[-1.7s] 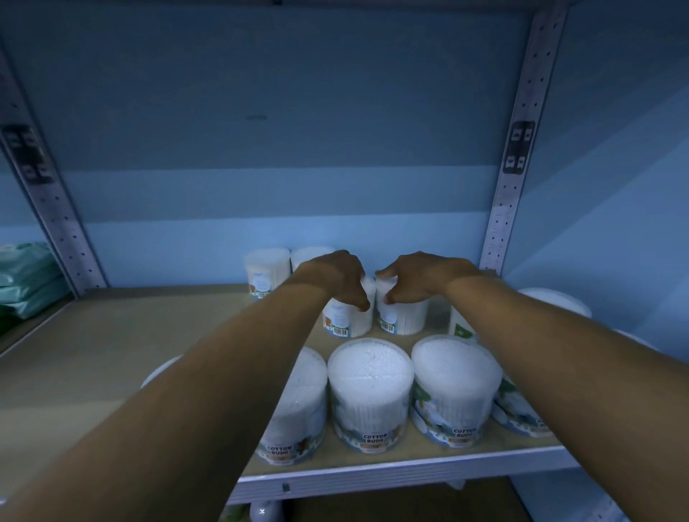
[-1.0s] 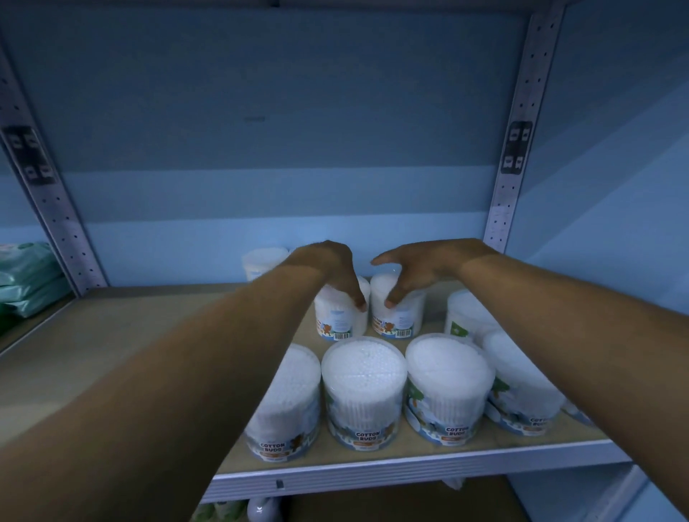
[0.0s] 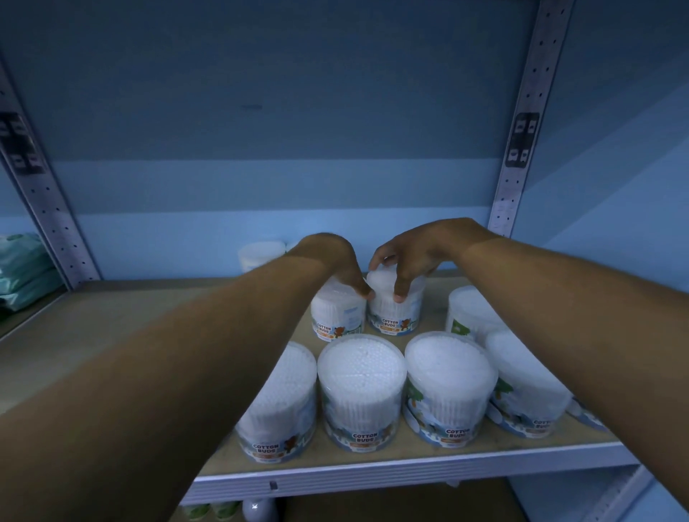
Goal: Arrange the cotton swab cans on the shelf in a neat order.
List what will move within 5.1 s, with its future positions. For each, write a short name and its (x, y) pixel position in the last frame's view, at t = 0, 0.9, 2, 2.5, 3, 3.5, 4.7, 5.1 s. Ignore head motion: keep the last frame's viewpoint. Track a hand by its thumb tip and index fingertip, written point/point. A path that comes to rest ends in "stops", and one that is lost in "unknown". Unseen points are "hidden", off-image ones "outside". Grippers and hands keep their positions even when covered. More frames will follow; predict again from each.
white cotton swab can: (395, 302) (397, 302) (409, 314) (416, 317) (417, 319) (419, 318) hidden hidden
white cotton swab can: (262, 258) (262, 258) (262, 258) (262, 258) (262, 258) (262, 258) (251, 266) (250, 268)
left hand: (374, 295)/(339, 275) (365, 304)/(335, 274) (376, 313)/(338, 280) (372, 319)/(338, 293) (374, 322)/(339, 292) (375, 324)/(339, 295) (270, 265)/(258, 231) (279, 258)/(263, 244)
right hand: (394, 301)/(372, 269) (397, 300)/(379, 268) (400, 320)/(387, 283) (396, 326)/(389, 291) (398, 328)/(392, 293) (398, 332)/(392, 293) (303, 271)/(308, 237) (288, 259)/(293, 236)

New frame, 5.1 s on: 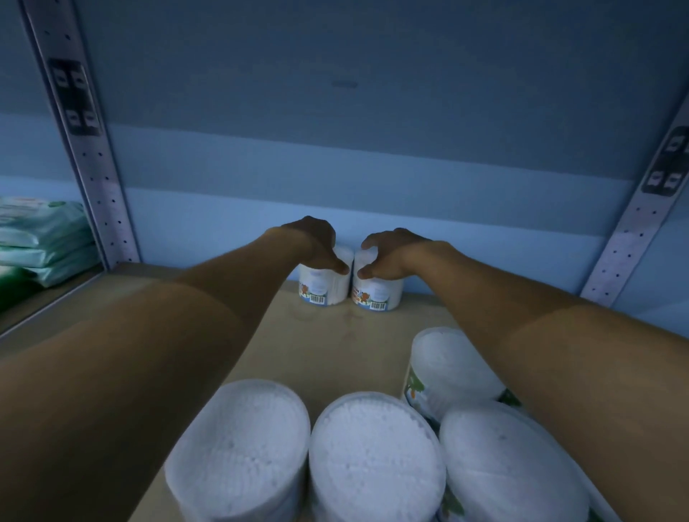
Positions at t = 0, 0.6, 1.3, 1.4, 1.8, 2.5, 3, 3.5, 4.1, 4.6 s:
white cotton swab can: (324, 279) (319, 287) (279, 335) (274, 337) (277, 336) (275, 337) (278, 338) stops
white cotton swab can: (378, 283) (376, 291) (357, 333) (355, 336) (355, 337) (355, 338) (356, 339) (360, 338) (360, 338) (364, 347)
left hand: (350, 268)/(328, 247) (347, 278)/(324, 256) (320, 321)/(291, 288) (318, 324)/(285, 290) (301, 325)/(288, 265) (310, 326)/(289, 277) (309, 334)/(289, 291) (310, 331)/(303, 276) (313, 329)/(296, 285) (316, 335)/(297, 292)
right hand: (358, 270)/(364, 242) (356, 281)/(357, 247) (325, 317)/(328, 279) (324, 321)/(323, 284) (330, 324)/(353, 293) (331, 324)/(336, 276) (341, 331)/(346, 296) (335, 328)/(341, 290) (343, 334)/(342, 291) (339, 346)/(346, 305)

